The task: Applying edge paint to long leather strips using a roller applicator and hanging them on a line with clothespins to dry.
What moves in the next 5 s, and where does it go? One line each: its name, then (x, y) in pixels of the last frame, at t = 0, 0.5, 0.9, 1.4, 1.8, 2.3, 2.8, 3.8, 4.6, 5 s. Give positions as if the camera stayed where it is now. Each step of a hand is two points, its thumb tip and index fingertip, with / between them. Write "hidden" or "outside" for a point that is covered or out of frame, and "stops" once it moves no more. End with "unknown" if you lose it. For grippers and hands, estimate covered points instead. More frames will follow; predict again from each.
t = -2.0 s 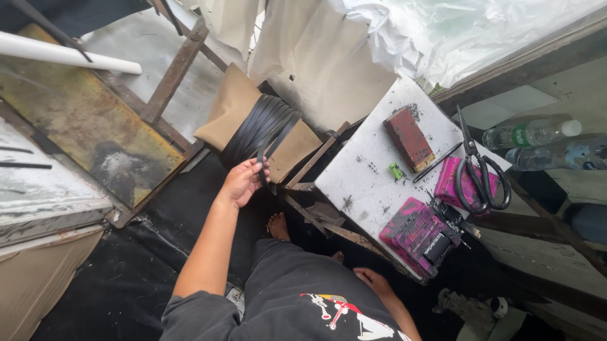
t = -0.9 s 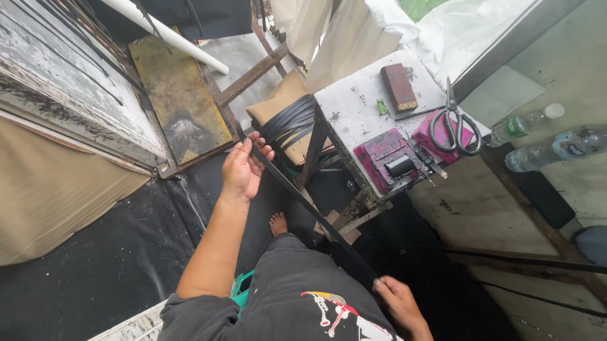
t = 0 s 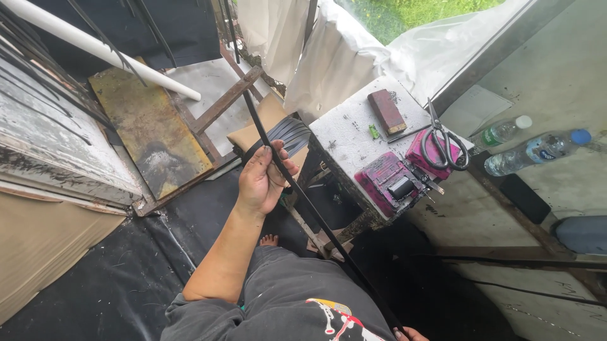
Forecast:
long black leather strip: (318, 218) (316, 217) (319, 244) (373, 273) (390, 259) (402, 242) (376, 232) (366, 100) (401, 121) (393, 119)
left hand: (268, 151)/(279, 143) (267, 148)/(277, 146) (184, 138)/(192, 137) (235, 192)/(232, 188) (386, 261)/(398, 250) (388, 237)/(395, 233) (348, 221)/(353, 219) (356, 95)/(360, 94) (381, 115)/(386, 112) (376, 111)/(382, 109)

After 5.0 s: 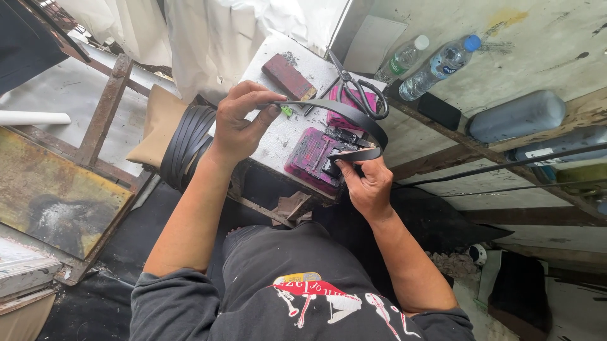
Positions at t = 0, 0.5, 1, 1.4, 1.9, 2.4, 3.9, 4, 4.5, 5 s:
long black leather strip: (303, 102) (273, 90) (240, 77) (220, 73) (234, 114) (229, 113) (244, 113) (247, 114) (251, 119) (339, 166)
left hand: (281, 103)/(286, 98) (258, 91)/(264, 85) (224, 82)/(226, 72) (192, 77)/(201, 71) (239, 111)/(242, 98) (313, 149)/(320, 148) (323, 154)/(330, 153) (325, 154)/(330, 153) stops
right hand: (339, 160)/(346, 159) (340, 159)/(344, 160) (341, 157)/(341, 154) (337, 157)/(331, 145) (333, 156)/(328, 157) (335, 154)/(329, 157) (397, 186)/(393, 191) (404, 190)/(400, 196) (437, 214)/(433, 217) (467, 241)/(466, 242)

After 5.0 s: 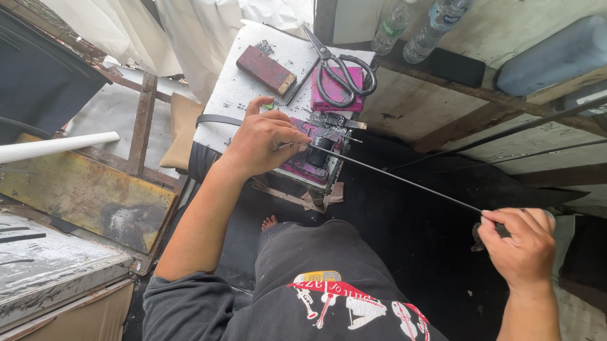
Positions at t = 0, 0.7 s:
long black leather strip: (327, 152) (359, 164)
right hand: (490, 216)/(487, 218) (558, 254)/(556, 249)

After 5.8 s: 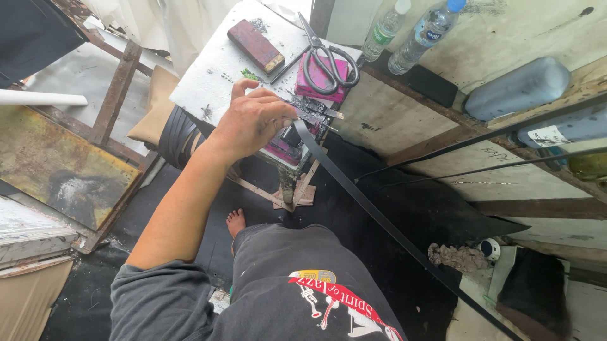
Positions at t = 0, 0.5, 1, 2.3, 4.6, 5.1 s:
long black leather strip: (403, 241) (406, 248) (434, 287) (568, 330) outside outside
left hand: (290, 120)/(294, 118) (304, 126)/(309, 124) (379, 151)/(367, 160) outside/(603, 322) unknown

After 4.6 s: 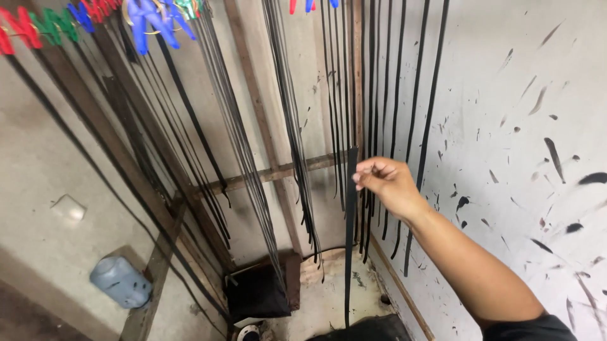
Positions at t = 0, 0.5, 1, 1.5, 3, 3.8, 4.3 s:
long black leather strip: (349, 246) (385, 182) (396, 132) (402, 115) (413, 96) (415, 100) (403, 101)
right hand: (357, 177)/(354, 169) (391, 103)/(391, 97) (403, 57)/(403, 49) (413, 30)/(416, 22) (423, 2)/outside (421, 6)/outside (411, 5)/outside

